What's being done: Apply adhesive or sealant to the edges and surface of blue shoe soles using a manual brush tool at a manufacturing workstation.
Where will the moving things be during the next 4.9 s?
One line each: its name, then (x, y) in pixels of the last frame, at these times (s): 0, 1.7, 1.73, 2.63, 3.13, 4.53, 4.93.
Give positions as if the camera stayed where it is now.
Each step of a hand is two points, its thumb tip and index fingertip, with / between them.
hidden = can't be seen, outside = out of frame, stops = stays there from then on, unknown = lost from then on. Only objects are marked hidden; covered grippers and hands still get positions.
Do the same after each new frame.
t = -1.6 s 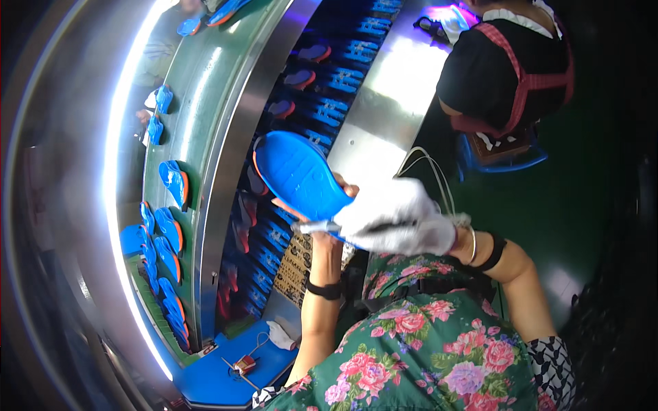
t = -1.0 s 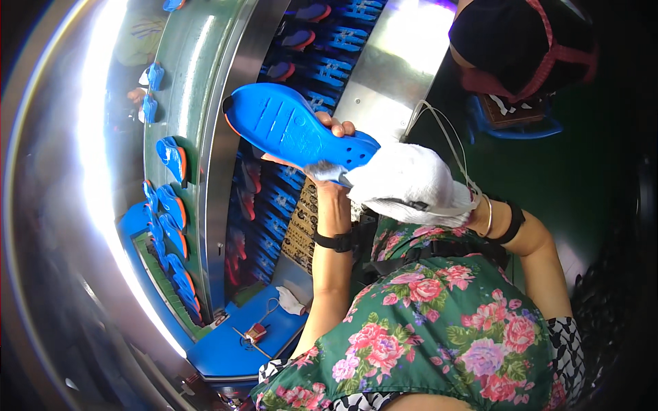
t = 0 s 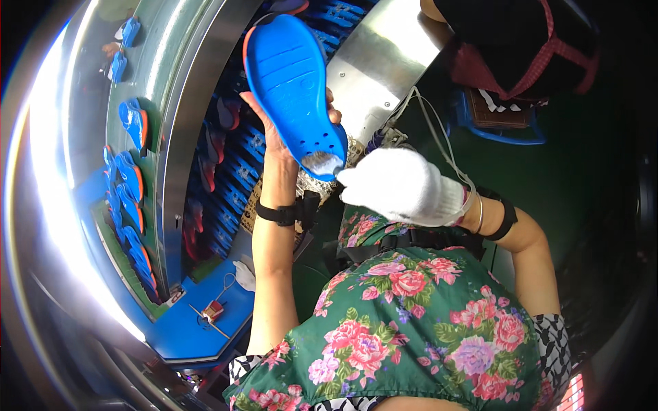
blue shoe sole with orange edge: (295, 98) (333, 122) (335, 122) (311, 105) (297, 86) (328, 67) (334, 57)
glue brush with feed tube: (360, 180) (362, 111) (358, 104) (362, 115) (363, 158) (377, 164) (378, 144)
left hand: (230, 102)/(317, 68) (304, 132)/(348, 104) (307, 133)/(348, 105) (287, 119)/(341, 85) (274, 112)/(330, 69) (279, 87)/(351, 68) (286, 82)/(352, 70)
right hand: (365, 198)/(346, 192) (370, 125)/(363, 114) (370, 123)/(360, 110) (364, 135)/(353, 123) (364, 159)/(359, 150) (380, 179)/(372, 168) (381, 167)/(377, 157)

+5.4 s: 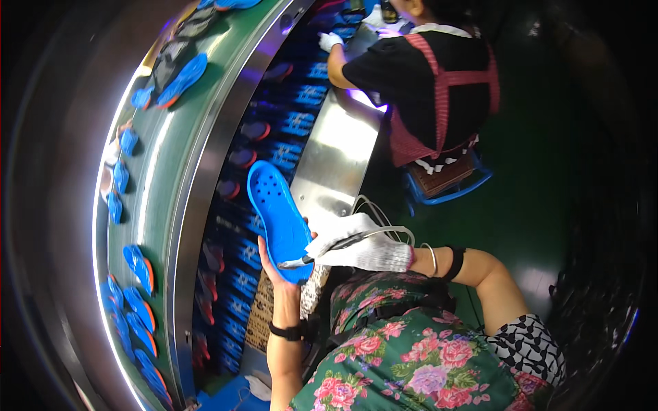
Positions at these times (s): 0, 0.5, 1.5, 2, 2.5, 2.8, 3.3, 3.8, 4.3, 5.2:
blue shoe sole with orange edge: (280, 221) (275, 218) (153, 170) stops
glue brush with feed tube: (321, 254) (330, 260) (328, 251) (331, 245) (341, 239) (334, 240) (339, 240) (313, 239) (285, 234) (294, 246)
blue shoe sole with orange edge: (183, 80) (183, 80) (183, 80) (183, 80) (176, 87) (175, 81) (181, 178) (299, 259) (283, 250) (286, 246)
left hand: (258, 238)/(295, 217) (253, 236)/(290, 213) (151, 208)/(172, 178) (181, 126)/(195, 116) (207, 70)/(183, 73) (180, 82)/(171, 86) (194, 209)/(183, 189) (298, 274)/(304, 249) (246, 262)/(268, 225) (255, 260)/(281, 227)
right hand: (322, 264)/(316, 256) (318, 272)/(311, 267) (326, 257)/(320, 251) (332, 250)/(327, 245) (340, 244)/(335, 238) (335, 245)/(330, 240) (337, 244)/(333, 240) (322, 245)/(315, 232) (291, 242)/(286, 234) (303, 254)/(290, 246)

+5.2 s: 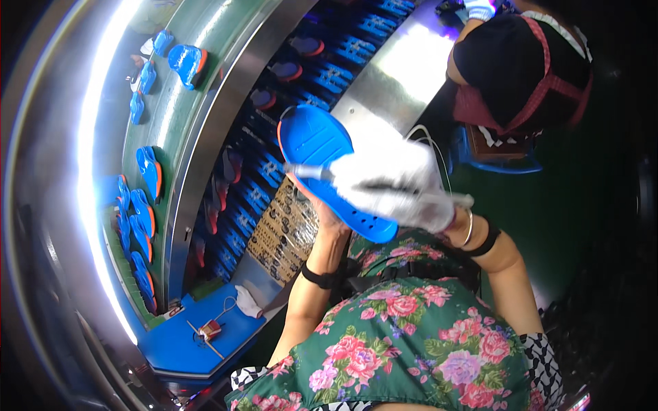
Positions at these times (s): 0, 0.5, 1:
glue brush with feed tube: (352, 179) (364, 175) (371, 179)
blue shoe sole with orange edge: (331, 173) (328, 164) (314, 146)
left hand: (289, 179)/(327, 148) (275, 173)/(332, 142) (266, 159)/(336, 133)
right hand: (358, 192)/(348, 178) (372, 193)/(366, 182) (372, 191)/(368, 181)

